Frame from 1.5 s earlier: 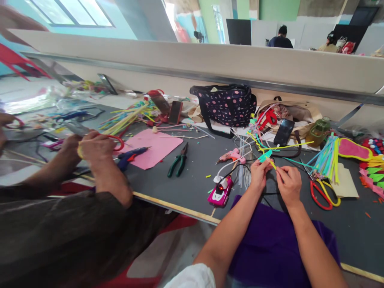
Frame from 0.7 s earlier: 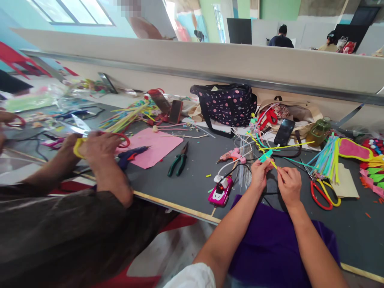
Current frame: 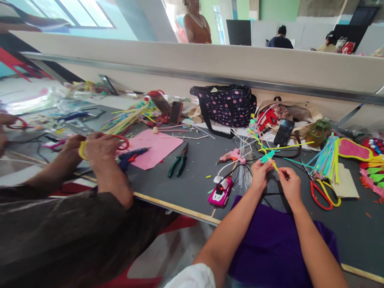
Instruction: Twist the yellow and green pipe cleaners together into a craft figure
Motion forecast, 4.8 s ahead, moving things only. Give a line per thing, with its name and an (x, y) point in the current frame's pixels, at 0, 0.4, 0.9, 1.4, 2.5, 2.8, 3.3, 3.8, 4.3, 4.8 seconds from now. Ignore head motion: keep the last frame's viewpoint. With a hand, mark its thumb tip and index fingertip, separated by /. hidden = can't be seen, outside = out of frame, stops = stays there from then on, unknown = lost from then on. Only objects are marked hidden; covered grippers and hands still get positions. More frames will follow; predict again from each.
right hand: (280, 172)/(278, 172) (281, 173)/(279, 170) (279, 172)/(276, 173) (277, 175)/(276, 174) (279, 171)/(278, 173) (279, 170)/(277, 171) (279, 174)/(276, 169) (278, 173)/(277, 172) (275, 179)/(275, 178) (274, 177)/(274, 176)

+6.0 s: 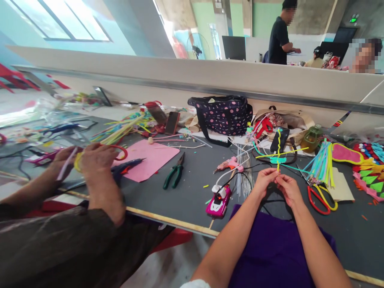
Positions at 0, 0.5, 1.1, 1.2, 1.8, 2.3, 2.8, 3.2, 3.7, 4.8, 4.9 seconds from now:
yellow and green twisted pipe cleaner figure: (278, 158) (283, 165) (289, 167) (290, 167) (292, 169) (287, 165) (289, 165) (285, 170) (278, 174) (283, 176) (283, 177)
left hand: (279, 173)/(279, 171) (284, 179)/(283, 180) (287, 186)/(286, 185) (288, 187)/(286, 186) (284, 181)/(286, 184) (285, 184)/(284, 182) (286, 186)/(285, 184) (276, 170)/(278, 171) (268, 165)/(272, 168) (284, 179)/(282, 181) (284, 180)/(283, 182)
right hand: (276, 179)/(277, 180) (284, 173)/(283, 173) (289, 171)/(289, 176) (289, 171)/(290, 176) (292, 170)/(292, 174) (289, 171)/(287, 174) (286, 172)/(286, 175) (283, 174)/(281, 174) (277, 179)/(275, 182) (291, 172)/(291, 171) (304, 168)/(306, 165)

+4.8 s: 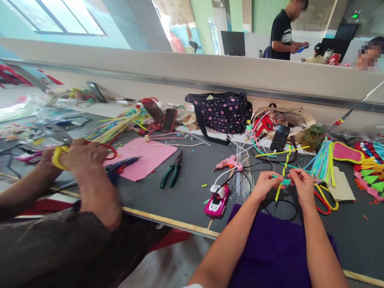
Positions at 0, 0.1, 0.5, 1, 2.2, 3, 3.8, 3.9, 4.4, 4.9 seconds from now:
yellow and green twisted pipe cleaner figure: (283, 176) (284, 177) (286, 184) (283, 184) (279, 168) (269, 164) stops
long yellow pipe cleaner: (282, 153) (282, 153) (282, 153) (282, 153) (282, 153) (282, 153) (282, 153) (282, 153) (281, 153) (369, 193)
left hand: (285, 179)/(283, 181) (285, 180)/(283, 182) (287, 185)/(285, 187) (286, 183)/(285, 186) (281, 177)/(280, 174) (270, 167)/(269, 168) stops
right hand: (292, 171)/(291, 171) (306, 168)/(307, 164) (298, 154)/(297, 155) (298, 152)/(297, 154) (287, 169)/(285, 173) (272, 182)/(272, 186) (302, 161)/(303, 160) (300, 155)/(303, 153) (302, 149)/(307, 146) (354, 163)/(362, 160)

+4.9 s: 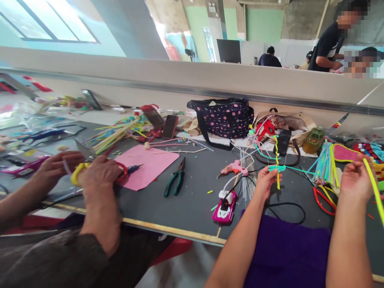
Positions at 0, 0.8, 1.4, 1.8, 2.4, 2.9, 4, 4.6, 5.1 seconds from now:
yellow and green twisted pipe cleaner figure: (277, 166) (286, 172) (287, 172) (287, 172) (284, 173) (284, 173) (279, 172) stops
long yellow pipe cleaner: (375, 189) (318, 167) (333, 166) (336, 165) (322, 162) (320, 160) stops
left hand: (278, 170)/(277, 169) (288, 177)/(285, 175) (287, 174)/(282, 174) (286, 173)/(282, 175) (288, 175)/(283, 172) (284, 171)/(284, 171) (287, 176)/(283, 174) stops
right hand: (358, 162)/(365, 158) (299, 168)/(298, 167) (297, 169)/(298, 168) (297, 169)/(298, 168) (293, 171)/(294, 169) (293, 171)/(297, 167) (289, 173)/(291, 169) stops

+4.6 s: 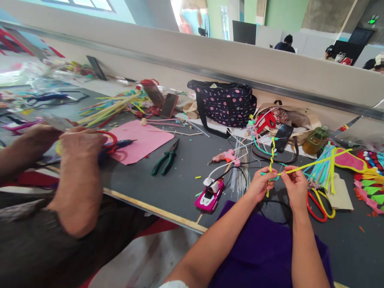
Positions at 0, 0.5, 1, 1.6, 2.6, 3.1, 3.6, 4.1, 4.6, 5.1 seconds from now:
long yellow pipe cleaner: (319, 162) (319, 162) (316, 162) (315, 165) (335, 194) (334, 196) (333, 211) (335, 183) (330, 180) (337, 200)

